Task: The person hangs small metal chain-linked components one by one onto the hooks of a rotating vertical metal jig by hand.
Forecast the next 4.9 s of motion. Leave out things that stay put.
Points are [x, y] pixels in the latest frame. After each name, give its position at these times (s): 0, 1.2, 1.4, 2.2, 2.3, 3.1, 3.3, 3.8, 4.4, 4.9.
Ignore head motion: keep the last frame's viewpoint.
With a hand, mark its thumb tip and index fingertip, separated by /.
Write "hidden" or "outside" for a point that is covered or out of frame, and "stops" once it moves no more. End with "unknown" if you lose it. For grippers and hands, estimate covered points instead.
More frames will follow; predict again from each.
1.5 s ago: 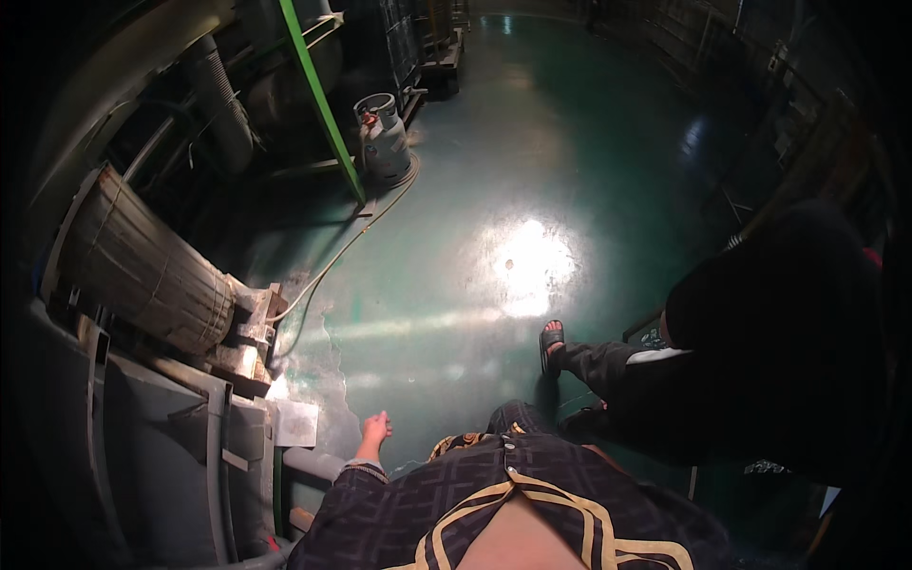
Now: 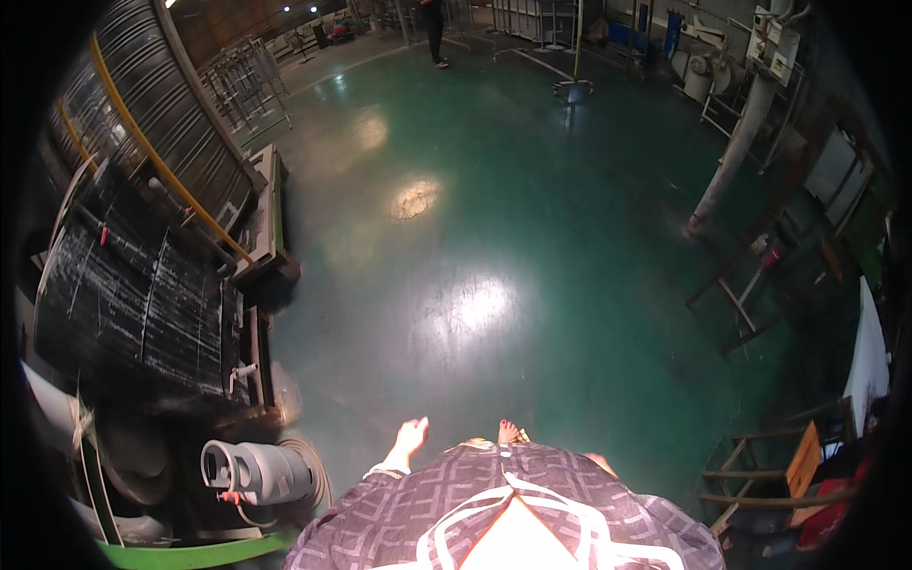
left hand: [425, 421]/[423, 433] [445, 191]/[443, 205] [434, 189]/[435, 199] [465, 98]/[463, 105] [463, 98]/[460, 104] [472, 55]/[471, 59] [479, 52]/[477, 56] [468, 62]/[467, 65] [481, 37]/[480, 40] [475, 40]/[475, 43]
right hand: [575, 459]/[577, 455] [549, 150]/[560, 159] [531, 114]/[541, 120] [538, 97]/[543, 106] [533, 82]/[540, 90] [529, 72]/[531, 81] [526, 61]/[529, 68] [505, 6]/[506, 6] outside outside

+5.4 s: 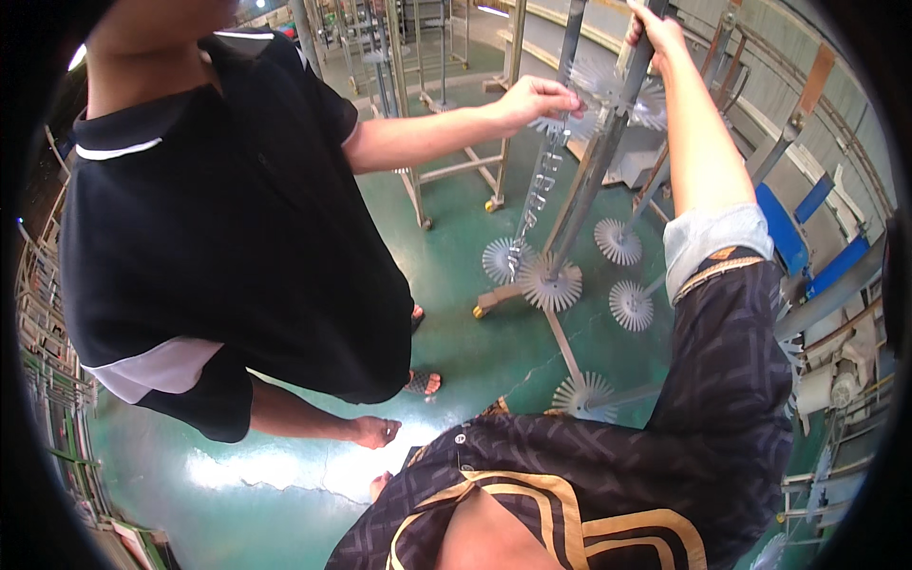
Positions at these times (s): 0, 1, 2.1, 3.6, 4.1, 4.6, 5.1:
metal rod jig with two toothed discs: [610, 140] [608, 171] [599, 178] [596, 173] [609, 289] [559, 461] [566, 526]
left hand: [400, 417]/[401, 427] [388, 468]/[390, 477] [396, 481]/[399, 488] [388, 479]/[392, 483] [369, 509]/[371, 513] [374, 515]/[376, 519] [395, 531]/[393, 532]
right hand: [631, 1]/[638, 15] [618, 36]/[627, 55] [614, 52]/[622, 72] [658, 32]/[652, 57] [687, 278]/[679, 292] [607, 555]/[592, 560] outside

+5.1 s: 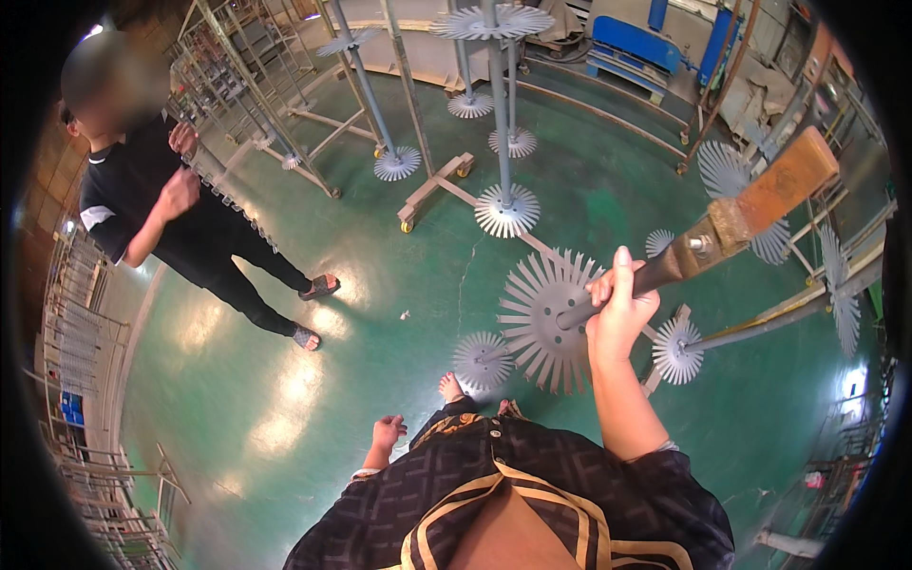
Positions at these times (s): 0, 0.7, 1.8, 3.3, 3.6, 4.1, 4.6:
metal rod jig with two toothed discs: [561, 321] [583, 335] [450, 290] [494, 306] [524, 334] [562, 366] [577, 385]
chain of small linked metal parts: [231, 205] [231, 205] [231, 205] [254, 206] [307, 199] [404, 177] [447, 164]
left hand: [400, 417]/[402, 423] [382, 403]/[383, 408] [181, 176]/[181, 176] [201, 136]/[203, 138] [253, 122]/[254, 124] [360, 95]/[361, 97] [432, 76]/[429, 78]
right hand: [621, 252]/[617, 278] [642, 276]/[633, 304] [494, 222]/[491, 250] [565, 263]/[556, 279] [601, 303]/[581, 328] [635, 346]/[612, 368] [654, 372]/[629, 389]

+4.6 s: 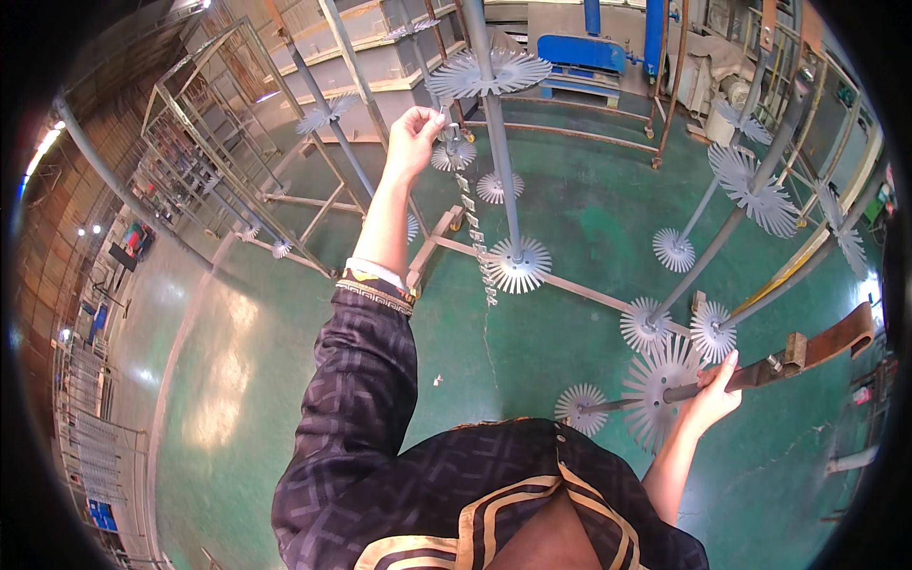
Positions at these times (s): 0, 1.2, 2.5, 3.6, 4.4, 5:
metal rod jig with two toothed discs: [670, 393] [699, 406] [727, 471] [730, 473] [735, 470] [719, 514]
chain of small linked metal parts: [469, 211] [466, 179] [671, 275] [664, 276] [657, 274] [657, 397]
left hand: [443, 117]/[439, 120] [460, 77]/[450, 79] [724, 218]/[717, 213] [721, 220]/[715, 215] [721, 236]/[717, 232] [712, 392]/[714, 389]
right hand: [735, 353]/[718, 377] [766, 378]/[744, 400] [784, 469]/[760, 480] [780, 477]/[758, 484] [778, 473]/[779, 470] [759, 542]/[763, 544]

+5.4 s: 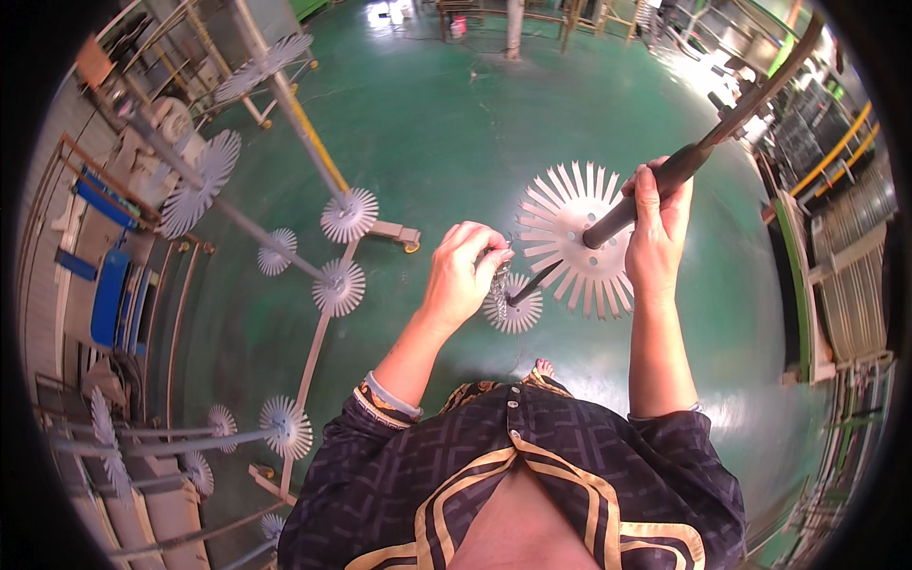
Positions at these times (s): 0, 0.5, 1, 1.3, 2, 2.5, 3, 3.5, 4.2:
metal rod jig with two toothed discs: [591, 238] [695, 232] [737, 183] [743, 156] [745, 94] [744, 76] [744, 65] [742, 57] [736, 47]
chain of small linked metal parts: [500, 289] [600, 276] [677, 203] [694, 169] [715, 86] [721, 71] [723, 61] [722, 54] [718, 45]
left hand: [503, 252]/[497, 247] [619, 229]/[616, 226] [678, 174]/[679, 169] [698, 144]/[698, 140] [705, 88]/[701, 83] [573, 162]/[572, 165] [627, 62]/[624, 64] [627, 83]/[626, 84] [659, 37]/[657, 38]
right hand: [645, 171]/[649, 164] [740, 182]/[740, 181] [767, 132]/[768, 127] [769, 113]/[773, 113] [767, 77]/[767, 82] [761, 63]/[761, 67] [759, 52]/[760, 56] [755, 46]/[756, 49] [746, 37]/[748, 42]

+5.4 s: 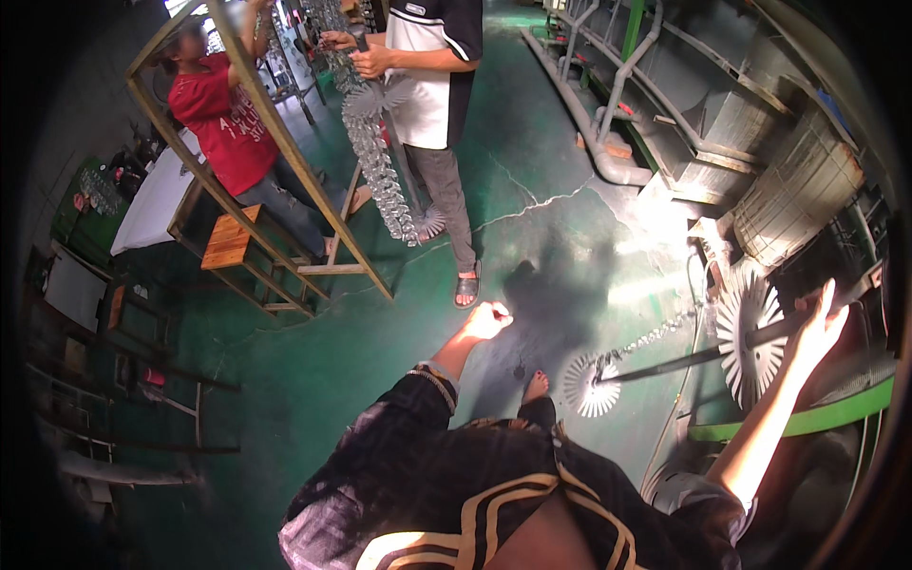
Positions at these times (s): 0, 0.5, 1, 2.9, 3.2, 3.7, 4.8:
metal rod jig with two toothed discs: [748, 341] [690, 127] [618, 47] outside outside [378, 2] [287, 40]
chain of small linked metal parts: [656, 335] [642, 136] [584, 58] [436, 0] [409, 4] [371, 12] [282, 49]
left hand: [508, 322]/[502, 319] [470, 311]/[465, 316] [518, 160]/[511, 164] [437, 90]/[438, 93] [400, 81]/[399, 85] [388, 84]/[388, 89] [287, 83]/[287, 85]
right hand: [832, 282]/[824, 293] [716, 75]/[719, 87] [633, 12]/[636, 20] outside outside outside [283, 32]/[283, 32]

